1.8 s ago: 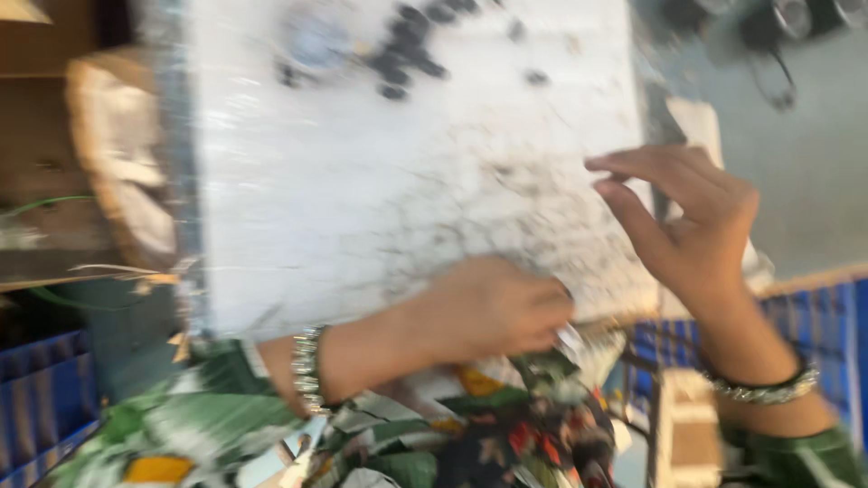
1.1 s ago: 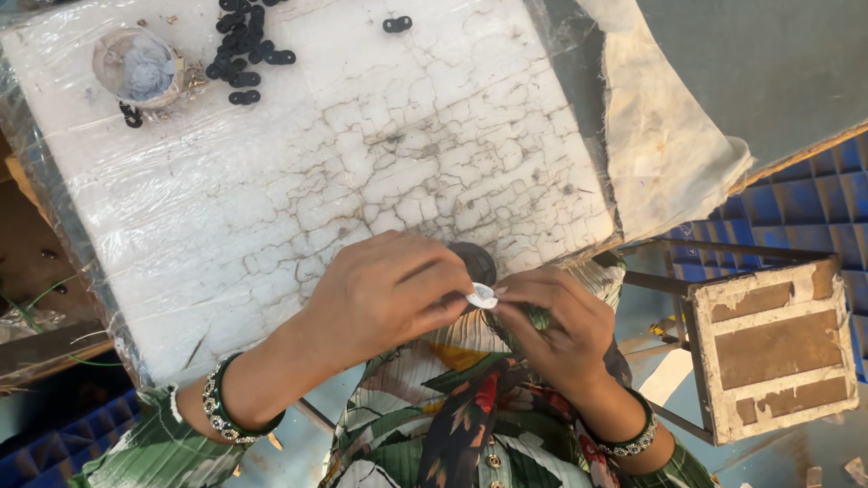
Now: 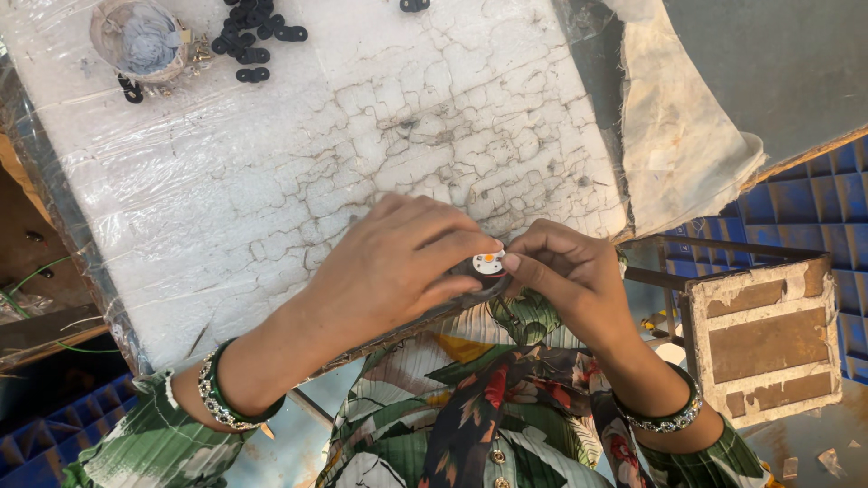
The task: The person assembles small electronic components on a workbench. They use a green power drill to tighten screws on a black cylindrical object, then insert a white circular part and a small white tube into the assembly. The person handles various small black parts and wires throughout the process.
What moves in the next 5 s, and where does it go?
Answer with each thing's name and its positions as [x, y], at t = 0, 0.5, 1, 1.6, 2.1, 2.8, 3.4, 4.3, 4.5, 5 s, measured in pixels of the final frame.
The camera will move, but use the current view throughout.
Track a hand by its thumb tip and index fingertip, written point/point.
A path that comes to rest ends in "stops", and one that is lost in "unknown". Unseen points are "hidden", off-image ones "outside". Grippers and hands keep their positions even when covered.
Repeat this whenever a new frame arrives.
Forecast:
left hand: [475, 294]/[489, 249] [466, 280]/[478, 256] [464, 279]/[469, 255] [464, 308]/[472, 257] [451, 307]/[458, 267] [457, 289]/[463, 279] [466, 279]/[467, 270] [466, 314]/[481, 282] [470, 321]/[475, 288] [465, 299]/[476, 279]
right hand: [512, 263]/[507, 262] [506, 269]/[507, 261] [499, 267]/[511, 263] [501, 282]/[504, 258] [501, 290]/[505, 268] [492, 323]/[509, 302] [487, 324]/[499, 312] [502, 327]/[525, 294] [479, 320]/[511, 241] [483, 316]/[501, 246]

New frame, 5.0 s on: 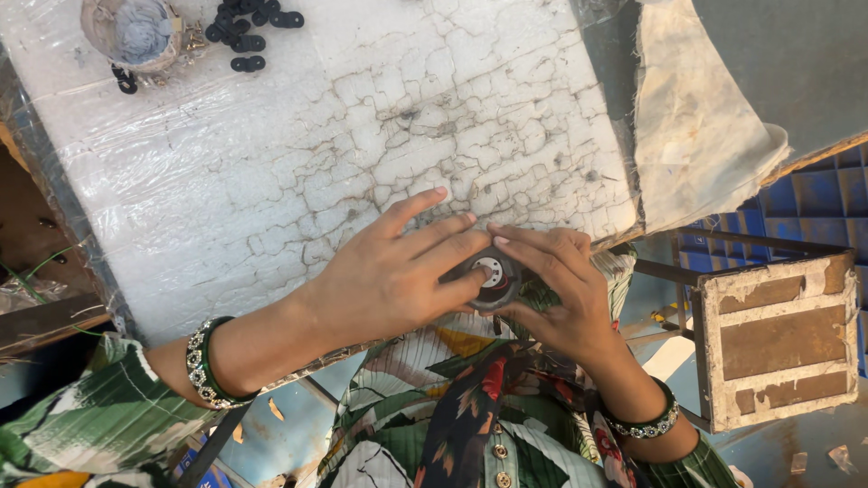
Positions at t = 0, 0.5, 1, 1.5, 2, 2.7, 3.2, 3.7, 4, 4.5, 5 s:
left hand: [464, 296]/[476, 275] [457, 286]/[468, 281] [448, 299]/[470, 283] [452, 315]/[449, 293] [424, 305]/[461, 281] [435, 303]/[466, 285] [436, 305]/[463, 286] [431, 309]/[460, 287] [434, 301]/[463, 282] [445, 300]/[452, 298] [437, 275]/[449, 275]
right hand: [483, 312]/[502, 242] [483, 313]/[494, 244] [497, 317]/[501, 245] [502, 326]/[511, 249] [485, 317]/[491, 241] [484, 313]/[494, 244] stops

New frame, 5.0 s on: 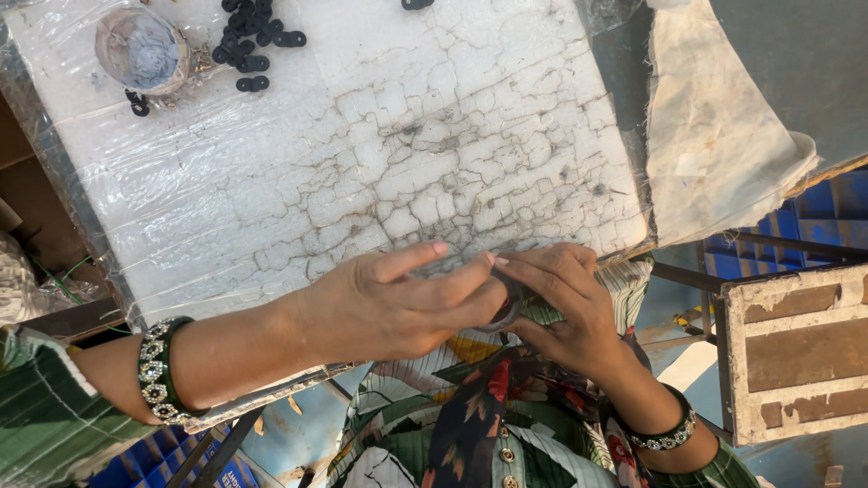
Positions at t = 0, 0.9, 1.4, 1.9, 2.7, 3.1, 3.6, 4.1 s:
left hand: [447, 289]/[460, 289] [450, 319]/[448, 320] [456, 324]/[460, 314] [459, 330]/[472, 316] [463, 331]/[469, 319] [459, 330]/[469, 314] [453, 327]/[462, 314] [452, 327]/[457, 318]
right hand: [497, 323]/[502, 259] [502, 325]/[506, 266] [500, 324]/[504, 268] [497, 316]/[506, 265] [491, 318]/[507, 261] [489, 320]/[518, 267] [499, 318]/[515, 260] outside

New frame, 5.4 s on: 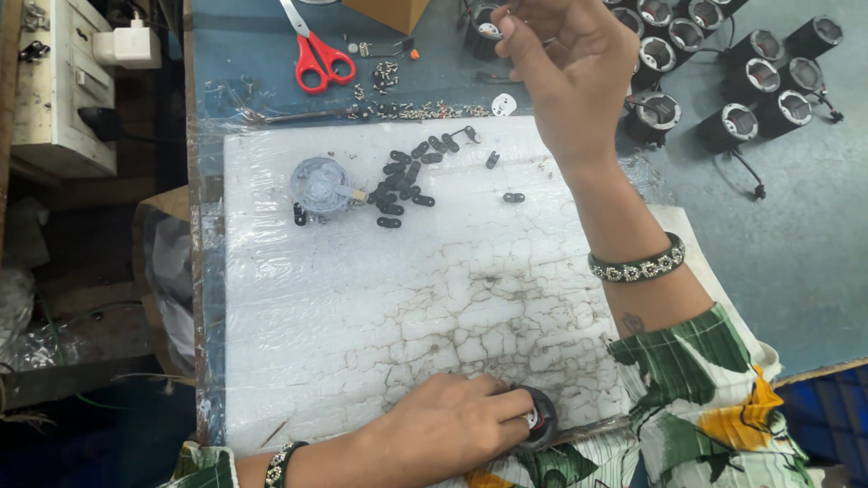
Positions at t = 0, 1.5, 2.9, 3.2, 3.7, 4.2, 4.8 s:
black cylindrical housing: [534, 418] [543, 405] [540, 388] stops
green power drill: hidden hidden [674, 416] [666, 412] [667, 411] [660, 405] [657, 398]
left hand: [494, 438]/[502, 432] [503, 428]/[531, 414] [502, 414]/[512, 409] [503, 415]/[519, 407] [520, 415]/[511, 403] [523, 417]/[506, 405] [516, 416]/[515, 408]
right hand: [511, 16]/[512, 2] [839, 243]/[806, 222] [740, 463]/[757, 461] [704, 441]/[742, 450] [700, 440]/[740, 446] [688, 432]/[721, 439] [685, 415]/[690, 408]

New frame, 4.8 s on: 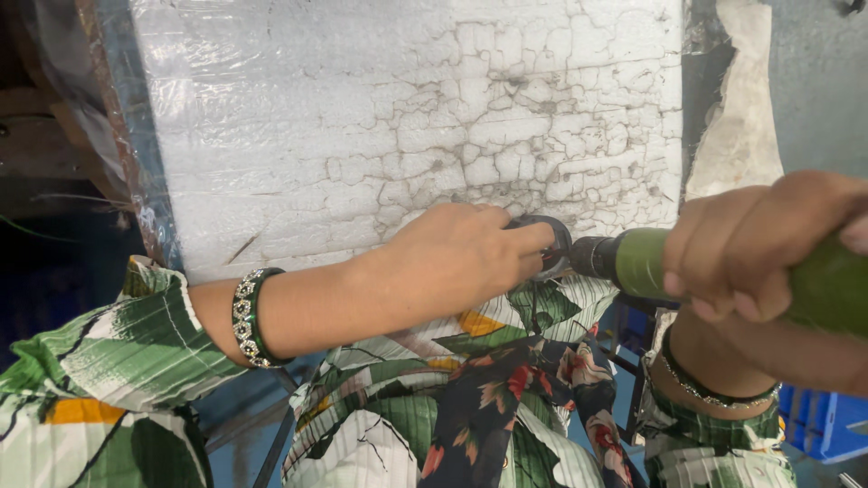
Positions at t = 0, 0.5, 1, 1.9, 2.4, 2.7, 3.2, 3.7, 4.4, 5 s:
white round LED board: hidden [531, 252] [515, 249] [522, 255] [515, 234] stops
black cylindrical housing: [544, 245] [535, 255] [516, 249] [526, 257] [519, 235] stops
green power drill: [739, 271] [826, 285] [805, 297] [807, 310] outside outside outside outside outside outside
tiny metal screw: hidden hidden hidden hidden hidden hidden hidden hidden [592, 89] [607, 137]
left hand: [519, 276]/[517, 268] [512, 285]/[545, 237] [502, 298]/[540, 238] [535, 308]/[549, 237] outside outside outside [582, 74]/[587, 80] [578, 83]/[593, 86] [549, 213]/[592, 93]
right hand: [774, 295]/[793, 288] [864, 322]/outside [786, 327]/[858, 322] [768, 324]/[838, 315] outside outside outside outside outside outside

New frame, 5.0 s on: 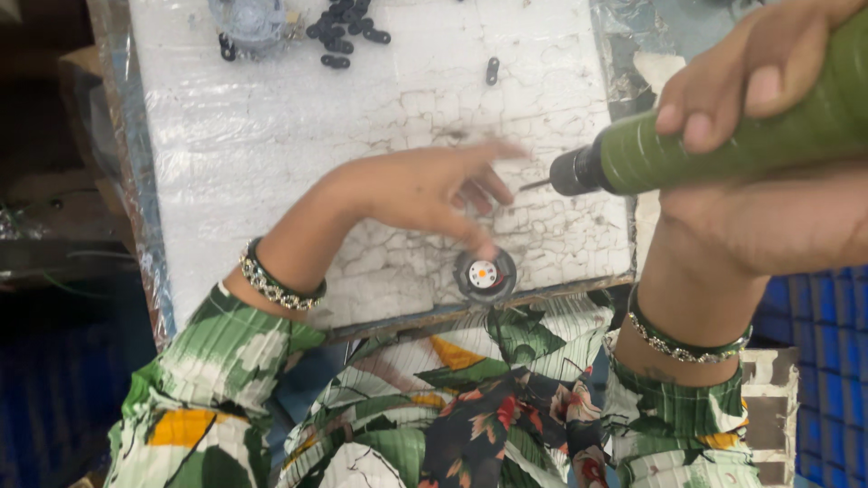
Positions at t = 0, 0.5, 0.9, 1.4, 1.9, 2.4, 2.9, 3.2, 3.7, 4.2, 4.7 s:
green power drill: [739, 129] [701, 229] [698, 236] [698, 212] [735, 206] [733, 204] [722, 220] [703, 232] [699, 228] [673, 184] [712, 226]
tiny metal screw: [519, 188] hidden hidden hidden [498, 248] [498, 243] [486, 256] hidden hidden hidden hidden
left hand: [500, 254]/[527, 154] [458, 306]/[502, 241] [463, 303]/[502, 241] [466, 302]/[495, 247] [491, 261]/[487, 235] [495, 251]/[495, 238] [442, 306]/[501, 238] [457, 299]/[501, 235] [457, 301]/[503, 234] [455, 297]/[491, 243] [457, 295]/[498, 241]
right hand: outside/[769, 98] outside/[708, 190] outside/[688, 204] outside/[673, 182] outside/[786, 123] outside/[804, 111] outside/[730, 169] outside/[692, 198] outside/[674, 195] [819, 235]/[589, 175] outside/[704, 189]

